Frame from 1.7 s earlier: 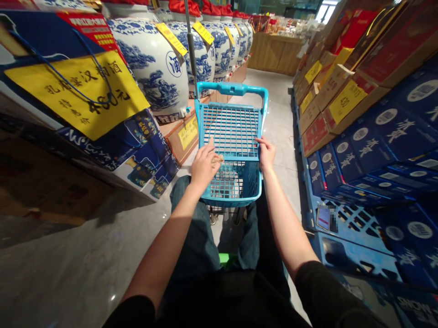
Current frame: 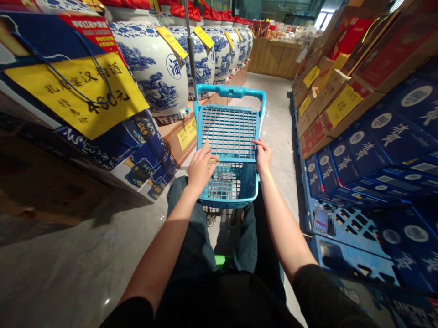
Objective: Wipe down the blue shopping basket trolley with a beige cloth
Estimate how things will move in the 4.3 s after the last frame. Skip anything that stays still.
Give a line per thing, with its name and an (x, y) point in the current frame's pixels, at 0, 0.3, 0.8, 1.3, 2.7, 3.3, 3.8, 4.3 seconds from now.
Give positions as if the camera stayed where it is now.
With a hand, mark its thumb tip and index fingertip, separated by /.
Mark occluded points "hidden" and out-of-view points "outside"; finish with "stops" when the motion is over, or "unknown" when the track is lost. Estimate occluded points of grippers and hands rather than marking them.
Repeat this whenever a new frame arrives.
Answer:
beige cloth: (212, 159) (252, 154) (204, 160) (245, 158) (219, 156) (250, 151) (214, 155) (211, 158)
left hand: (211, 164)/(216, 160) (251, 164)/(257, 161) (203, 163)/(209, 160) (241, 163)/(248, 160) (218, 161)/(222, 156) (248, 165)/(255, 163) (212, 167)/(221, 160) (210, 170)/(219, 163)

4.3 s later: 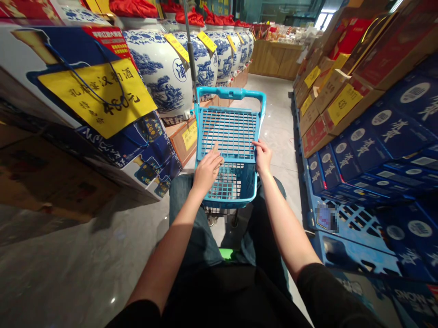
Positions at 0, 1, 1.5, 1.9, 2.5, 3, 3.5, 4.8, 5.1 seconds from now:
beige cloth: (216, 155) (245, 153) (237, 155) (247, 156) (228, 154) (226, 160) (252, 153) (259, 148) (258, 147)
left hand: (215, 166)/(224, 159) (244, 166)/(253, 162) (239, 165)/(246, 160) (244, 167)/(251, 163) (233, 165)/(239, 160) (227, 165)/(234, 160) (251, 166)/(260, 162) (250, 161)/(255, 143) (249, 177)/(242, 182)

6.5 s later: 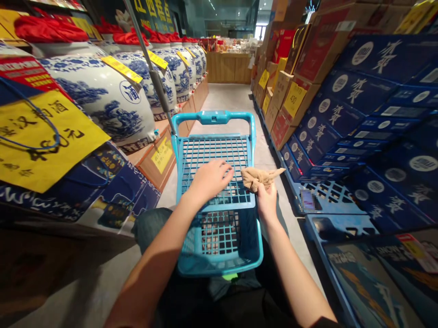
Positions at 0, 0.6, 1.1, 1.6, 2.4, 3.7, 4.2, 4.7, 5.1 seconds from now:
beige cloth: (260, 178) (258, 177) (259, 181) (250, 187) (249, 170) (249, 148) (253, 168) (252, 165) (249, 155)
left hand: (232, 178)/(231, 175) (230, 168)/(227, 167) stops
right hand: (255, 180)/(257, 173) (256, 184)/(253, 175) (265, 187)/(253, 179) (252, 193)/(243, 183) (250, 177)/(244, 172) (250, 157)/(247, 154) (252, 173)/(249, 170) (250, 171)/(251, 169) (248, 163)/(248, 159)

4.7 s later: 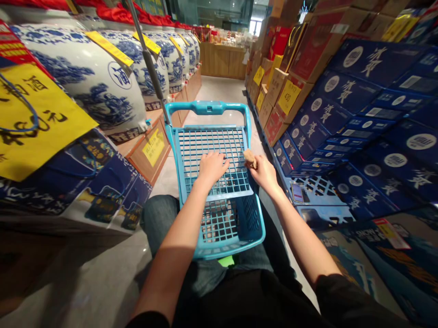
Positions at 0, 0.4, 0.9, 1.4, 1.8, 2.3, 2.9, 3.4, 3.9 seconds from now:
beige cloth: (250, 158) (247, 148) (247, 175) (245, 181) (238, 151) (239, 176) (234, 129) (246, 139) (249, 147)
right hand: (248, 163)/(248, 162) (246, 155)/(246, 152) (249, 178)/(244, 172) (250, 187)/(243, 179) (240, 156)/(239, 150) (245, 178)/(240, 172) (239, 133)/(239, 132) (244, 146)/(246, 143) (245, 155)/(248, 156)

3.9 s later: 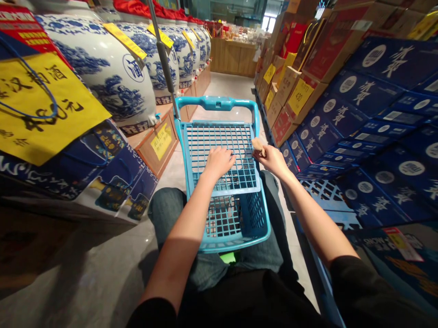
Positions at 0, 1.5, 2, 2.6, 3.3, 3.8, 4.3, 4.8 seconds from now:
beige cloth: (258, 146) (256, 160) (254, 156) (253, 154) (251, 160) (186, 136) (186, 146) (205, 127)
left hand: (234, 156)/(231, 156) (232, 155)/(230, 156) (231, 155)/(230, 156) (232, 155)/(230, 156) (233, 156)/(231, 156) (231, 156)/(234, 152) (234, 155)/(234, 146) (237, 158)/(231, 155)
right hand: (253, 153)/(256, 154) (254, 168)/(256, 168) (253, 162)/(253, 161) (252, 158)/(252, 156) (252, 166)/(250, 161) (189, 144)/(190, 142) (189, 154)/(191, 151) (205, 135)/(209, 135)

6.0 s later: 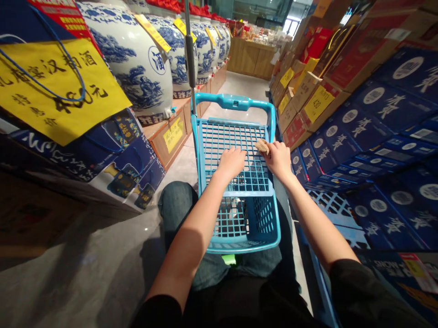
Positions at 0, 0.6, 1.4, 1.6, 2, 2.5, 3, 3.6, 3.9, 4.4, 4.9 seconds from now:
beige cloth: (263, 147) (263, 167) (259, 150) (255, 130) (251, 144) (252, 175) (252, 128) (253, 187) (249, 161) (250, 154) (250, 170)
right hand: (263, 152)/(262, 149) (264, 170)/(260, 166) (263, 156)/(260, 152) (261, 132)/(259, 132) (260, 145)/(252, 143) (262, 173)/(250, 169) (258, 130)/(253, 129) (261, 187)/(251, 181) (258, 154)/(250, 156) (250, 161)/(248, 159) (256, 180)/(246, 178)

